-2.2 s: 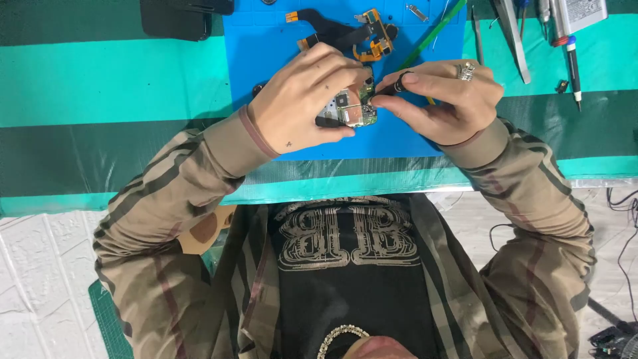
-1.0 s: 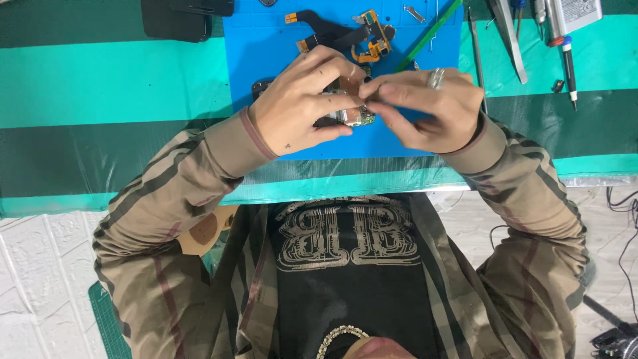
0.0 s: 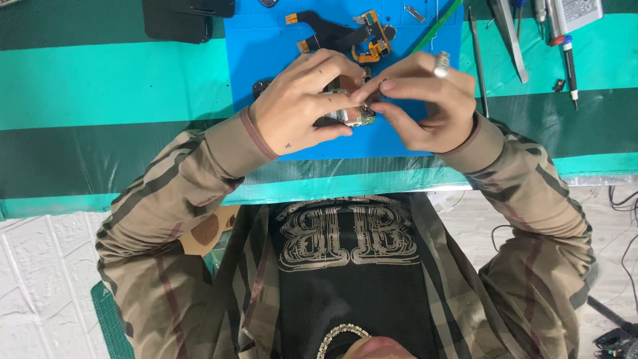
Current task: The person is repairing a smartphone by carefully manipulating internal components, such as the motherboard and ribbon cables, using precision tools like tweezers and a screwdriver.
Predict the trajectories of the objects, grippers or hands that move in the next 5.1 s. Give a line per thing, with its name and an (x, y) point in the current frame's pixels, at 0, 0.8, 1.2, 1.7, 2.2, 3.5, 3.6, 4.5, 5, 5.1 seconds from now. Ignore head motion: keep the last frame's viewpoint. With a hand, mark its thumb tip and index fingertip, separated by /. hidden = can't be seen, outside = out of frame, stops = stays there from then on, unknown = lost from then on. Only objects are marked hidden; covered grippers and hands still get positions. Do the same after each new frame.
left hand: (354, 137)/(354, 109) (351, 136)/(356, 106) (352, 137)/(362, 102) (352, 137)/(358, 107) (369, 110)/(370, 93) (360, 99)/(366, 99) (367, 106)/(374, 99) (349, 90)/(369, 97) (346, 93)/(366, 96) (353, 92)/(365, 99)
right hand: (371, 105)/(384, 93) (375, 105)/(378, 90) (373, 104)/(374, 89) (373, 103)/(377, 88) (379, 104)/(379, 91) (362, 115)/(381, 82) (367, 102)/(387, 84) (365, 104)/(380, 87) (368, 110)/(376, 89) (349, 118)/(375, 91)

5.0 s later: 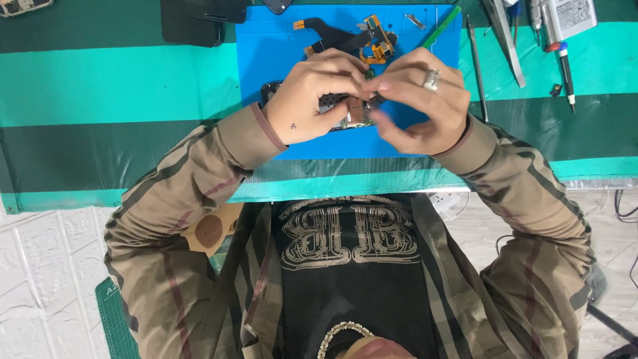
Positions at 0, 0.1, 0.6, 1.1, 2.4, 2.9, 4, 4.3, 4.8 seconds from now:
black precision screwdriver: (377, 97) (377, 96) (372, 98) (372, 99) (400, 79) (405, 74) (451, 38) (448, 39) (440, 47)
left hand: (350, 94)/(369, 97) (357, 92)/(368, 99) (349, 91)/(368, 98) (347, 97)/(368, 101) (365, 110)/(371, 103) (369, 111)/(368, 107) (282, 5)/(274, 11) (280, 1)/(271, 8) (299, 7)/(291, 13)
right hand: (371, 108)/(378, 87) (352, 116)/(377, 88) (374, 102)/(370, 85) (355, 118)/(371, 90) (391, 87)/(412, 56) (394, 83)/(422, 46) (441, 45)/outside (439, 47)/outside (426, 53)/(466, 6)

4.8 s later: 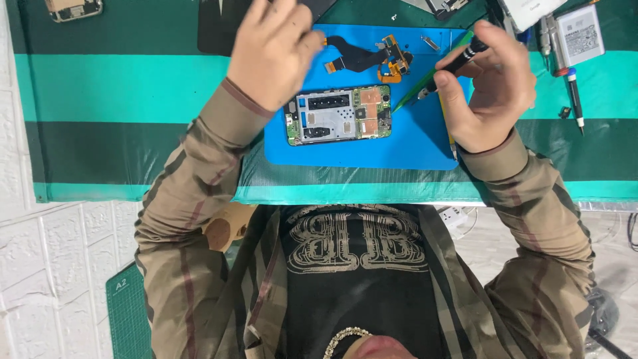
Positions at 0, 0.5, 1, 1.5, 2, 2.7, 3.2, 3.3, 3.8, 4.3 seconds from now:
opened smartphone with exposed motherboard: (338, 116) (345, 115) (344, 106) (345, 106) (352, 93) (351, 105) (348, 105) stops
black precision screwdriver: (454, 66) (440, 69) (407, 120) (407, 121) (448, 114) (473, 65) (447, 86) (446, 86) (415, 99) (411, 95)
left hand: (324, 26)/(315, 31) (369, 148)/(380, 103) (367, 124)/(371, 89) (368, 109)/(378, 88) (383, 113)/(368, 86) (376, 114)/(379, 102) (372, 112)/(377, 97) (371, 114)/(376, 96) (369, 119)/(360, 88) (369, 119)/(360, 92)
right hand: (440, 71)/(479, 30) (430, 72)/(444, 36) (392, 121)/(385, 104) (398, 121)/(395, 111) (398, 113)/(412, 111) (480, 74)/(464, 61) (440, 93)/(457, 74) (438, 93)/(463, 76) (398, 114)/(428, 99) (394, 111)/(427, 92)

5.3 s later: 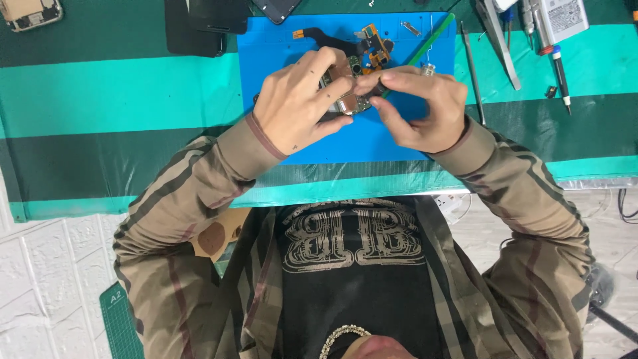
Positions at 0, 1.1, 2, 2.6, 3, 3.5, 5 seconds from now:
right hand: (373, 99)/(383, 81) (357, 105)/(386, 80) (359, 102)/(381, 77) (362, 96)/(389, 70) (352, 120)/(381, 74) (356, 113)/(383, 76) (360, 102)/(384, 76)

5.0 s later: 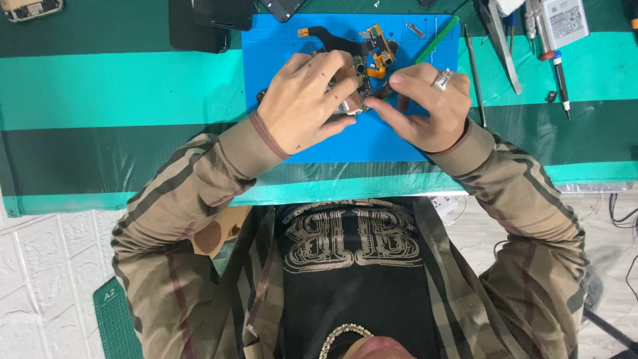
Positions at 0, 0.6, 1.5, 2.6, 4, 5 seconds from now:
black precision screwdriver: (385, 90) (383, 91) (386, 94) (428, 65) (433, 62) (456, 47)
left hand: (354, 117)/(352, 85) (354, 117)/(352, 84) (354, 115)/(352, 85) (373, 117)/(360, 101) (265, 2)/(272, 17) (353, 122)/(355, 68)
right hand: (365, 101)/(391, 76) (370, 100)/(390, 76) (370, 106)/(389, 76) (397, 71)/(448, 33) (412, 64)/(470, 28) (449, 53)/(436, 19)

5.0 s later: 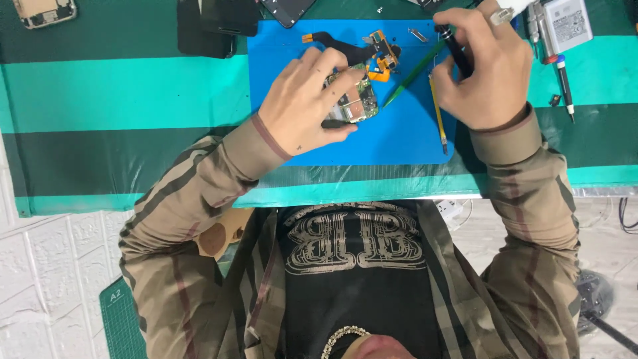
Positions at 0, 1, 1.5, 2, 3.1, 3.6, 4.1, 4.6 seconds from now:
opened smartphone with exposed motherboard: (337, 100) (340, 101) (343, 98) (333, 110) (351, 116) (347, 121) (344, 125) (344, 126)
black precision screwdriver: (456, 50) (469, 52) stops
metal tweezers: (506, 50) (506, 50) (506, 50) (510, 36) (434, 91) (422, 92) (411, 99) (408, 102)
left hand: (356, 125)/(358, 71) (349, 125)/(362, 61) (355, 121)/(349, 51) (354, 114)/(351, 52) (363, 109)/(348, 66) (362, 116)/(345, 74) (363, 118)/(344, 80) (362, 117)/(342, 81)
right hand: (452, 57)/(439, 24) (459, 62)/(470, 26) (542, 51)/(542, 51) (496, 53)/(507, 49) (402, 97)/(412, 64) (402, 100)/(408, 74) (402, 102)/(408, 77) (396, 103)/(404, 83)

